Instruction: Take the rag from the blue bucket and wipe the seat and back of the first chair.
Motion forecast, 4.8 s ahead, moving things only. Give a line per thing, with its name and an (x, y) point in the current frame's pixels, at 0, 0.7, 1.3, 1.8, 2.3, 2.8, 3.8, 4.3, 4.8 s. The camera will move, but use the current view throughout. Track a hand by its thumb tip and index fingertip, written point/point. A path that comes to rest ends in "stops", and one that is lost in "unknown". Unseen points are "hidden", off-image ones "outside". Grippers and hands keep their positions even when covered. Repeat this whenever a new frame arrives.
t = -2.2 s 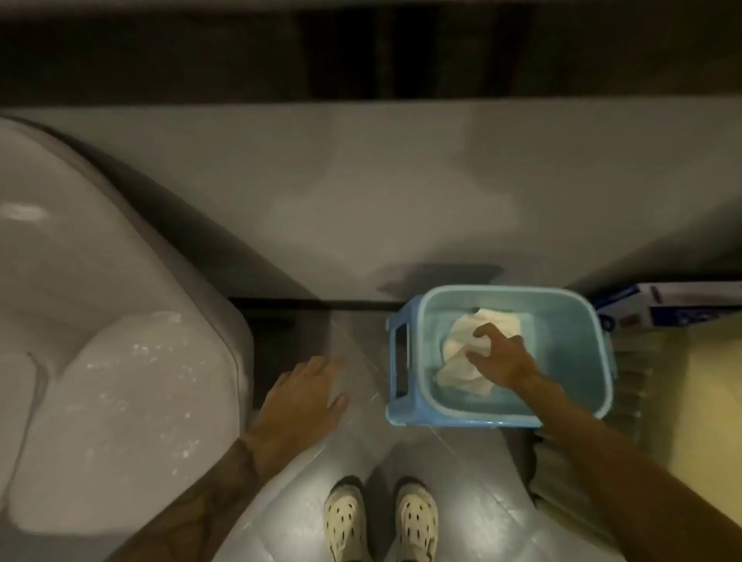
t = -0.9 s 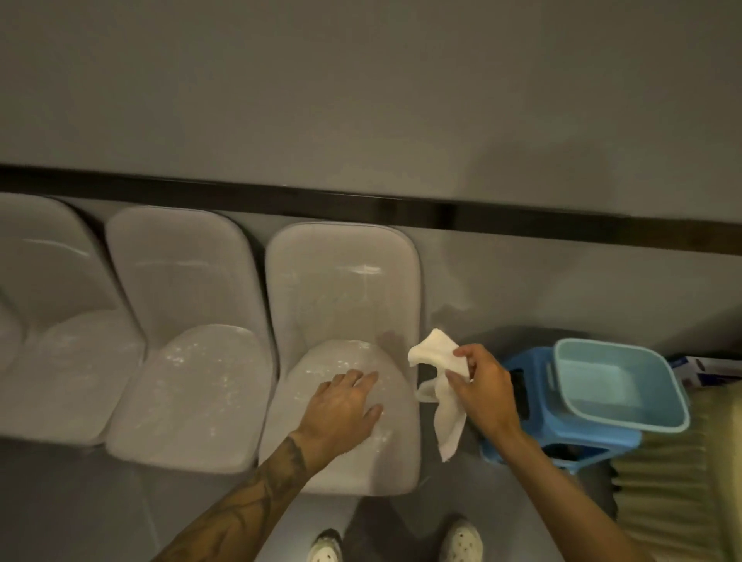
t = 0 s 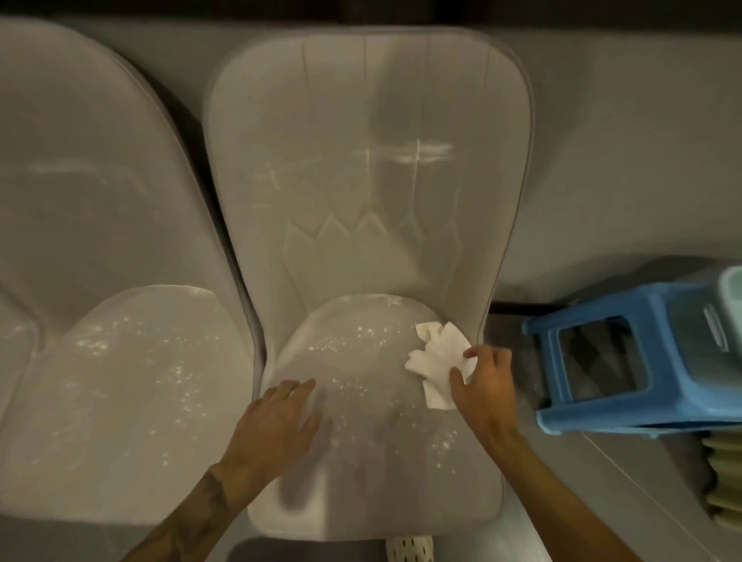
white rag: (441, 363) (421, 358) (434, 357) (424, 338) (394, 351) (409, 372) (435, 390) (404, 428) (444, 413)
left hand: (322, 407)/(312, 382) (298, 386)/(294, 359) (291, 387)/(290, 364) stops
right hand: (451, 371)/(463, 360) (417, 357)/(429, 350) (426, 351)/(442, 344) (417, 334)/(430, 332) (389, 347)/(400, 343) (402, 369)/(412, 361) (428, 384)/(440, 379) (399, 424)/(407, 417) (440, 409)/(448, 407)

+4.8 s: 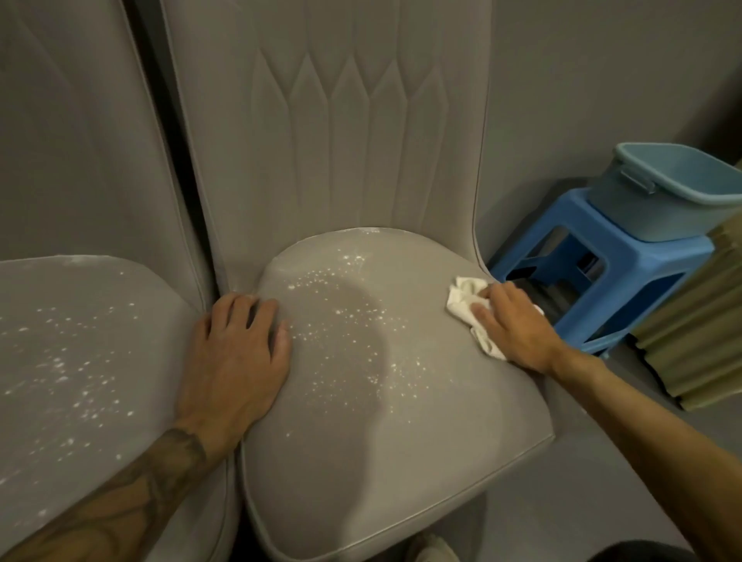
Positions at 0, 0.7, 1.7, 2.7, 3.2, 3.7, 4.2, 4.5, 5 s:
white rag: (480, 312) (472, 347) (489, 324) (453, 381) (466, 327) (442, 309) (410, 306) (408, 271) (350, 266)
left hand: (280, 328)/(271, 313) (280, 329)/(270, 312) (279, 330)/(271, 314) (280, 329)/(270, 314) (279, 328)/(271, 315) (280, 327)/(270, 314) (267, 333)/(251, 316) (262, 336)/(246, 315) (263, 337)/(246, 319)
right hand: (475, 305)/(480, 305) (469, 340)/(468, 335) (480, 315)/(485, 316) (449, 377)/(449, 369) (458, 317)/(462, 316) (434, 298)/(442, 299) (405, 303)/(413, 300) (404, 262)/(416, 265) (340, 255)/(354, 261)

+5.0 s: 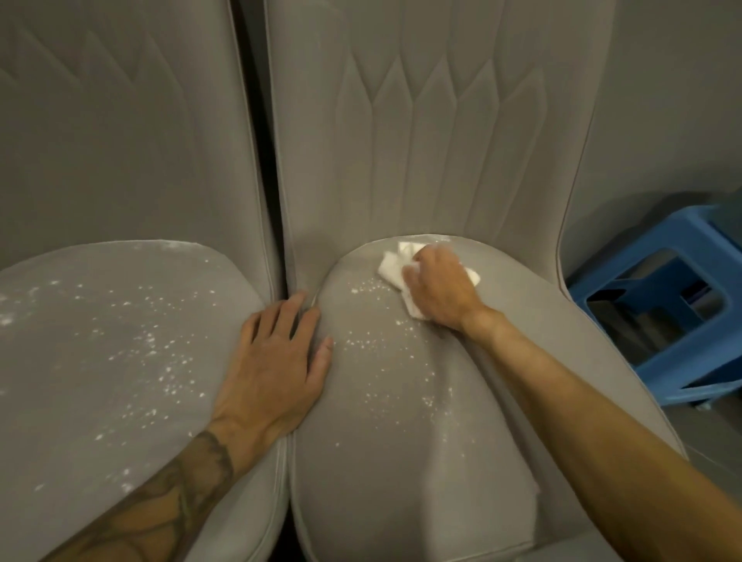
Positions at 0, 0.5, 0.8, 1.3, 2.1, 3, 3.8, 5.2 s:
white rag: (415, 275) (378, 298) (394, 271) (355, 306) (334, 319) (329, 357) (362, 359) (442, 387)
left hand: (323, 340)/(309, 317) (322, 340)/(310, 320) (319, 340)/(310, 319) (317, 338)/(307, 312) (282, 354)/(274, 339) (274, 366)/(274, 339) (281, 365)/(274, 346) (291, 365)/(283, 347)
right hand: (406, 263)/(420, 269) (377, 291)/(387, 283) (389, 262)/(400, 259) (349, 302)/(357, 291) (322, 316)/(329, 305) (322, 349)/(331, 333) (355, 348)/(361, 335) (436, 377)/(443, 369)

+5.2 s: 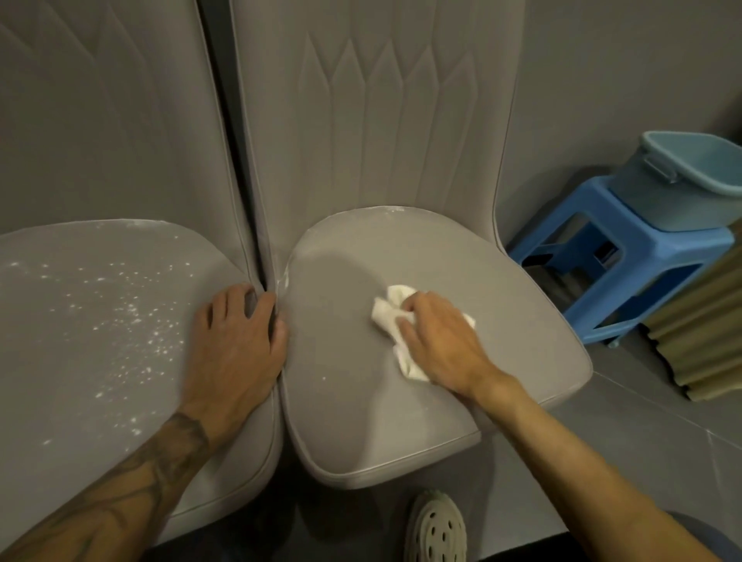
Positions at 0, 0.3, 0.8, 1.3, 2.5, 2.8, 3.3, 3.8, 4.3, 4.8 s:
white rag: (407, 327) (387, 362) (412, 364) (450, 345) (445, 391) (348, 424) (324, 403) (302, 396) (294, 394) (355, 452)
left hand: (275, 319)/(264, 306) (272, 317)/(264, 307) (276, 318)/(264, 305) (275, 318)/(264, 306) (273, 316)/(263, 307) (274, 315)/(262, 306) (247, 313)/(248, 298) (227, 351)/(229, 326) (240, 352)/(230, 324) (229, 344)/(229, 326)
right hand: (401, 318)/(407, 312) (382, 352)/(387, 344) (408, 355)/(411, 349) (444, 332)/(449, 328) (444, 379)/(449, 380) (340, 414)/(345, 407) (313, 392)/(318, 375) (286, 388)/(294, 371) (273, 392)/(282, 381) (333, 445)/(344, 442)

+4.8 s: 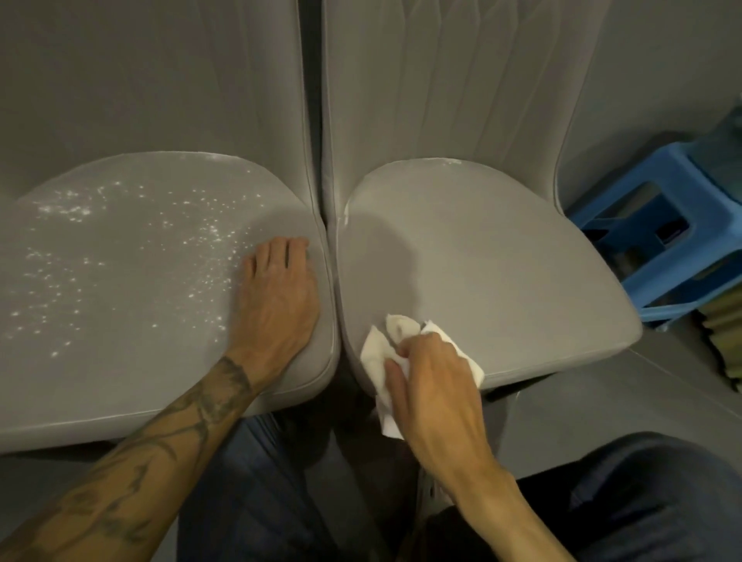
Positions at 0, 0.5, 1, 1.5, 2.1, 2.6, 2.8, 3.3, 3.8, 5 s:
white rag: (406, 366) (533, 355) (548, 293) (512, 260) (489, 176) (480, 165) (470, 166) (457, 164) (465, 160) (426, 161)
left hand: (298, 265)/(297, 251) (304, 269)/(300, 251) (307, 267)/(299, 252) (314, 268)/(305, 250) (328, 252)/(314, 240) (324, 253)/(308, 241) stops
right hand: (388, 357)/(396, 358) (531, 334)/(534, 346) (547, 284)/(556, 291) (506, 255)/(513, 251) (483, 165)/(487, 164) (476, 161)/(485, 162) (465, 159)/(472, 159) (457, 166)/(460, 162) (467, 158)/(464, 163) (429, 158)/(425, 160)

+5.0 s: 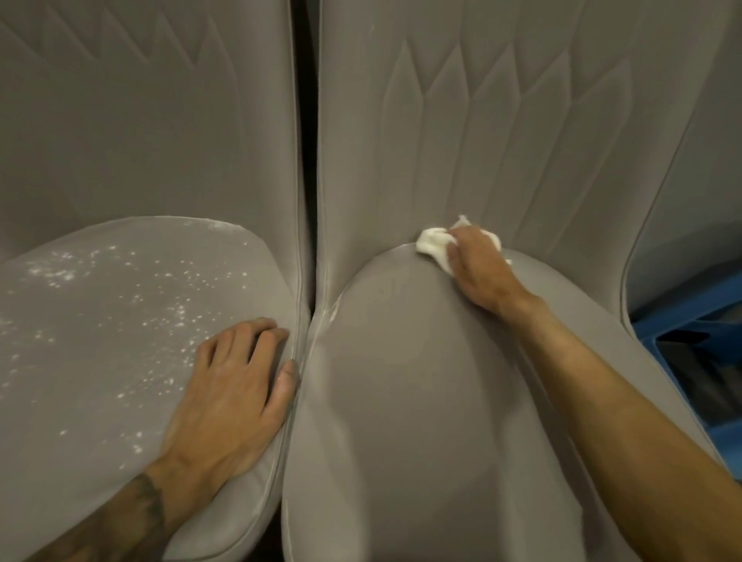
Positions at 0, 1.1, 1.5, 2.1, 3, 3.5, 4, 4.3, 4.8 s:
white rag: (450, 246) (387, 260) (387, 257) (415, 248) (352, 296) (352, 293) (326, 350) (300, 380) (292, 369)
left hand: (285, 364)/(281, 341) (284, 365)/(281, 345) (285, 363)/(280, 344) (291, 364)/(279, 351) (281, 319)/(278, 326) (281, 320)/(278, 326) (276, 317)/(275, 323) (271, 320)/(278, 325) (268, 322)/(279, 326)
right hand: (453, 244)/(450, 245) (388, 261)/(387, 261) (390, 259)/(385, 259) (417, 245)/(420, 255) (364, 304)/(348, 318) (356, 293)/(343, 309) (341, 348)/(330, 359) (316, 376)/(298, 374) (319, 363)/(294, 352)

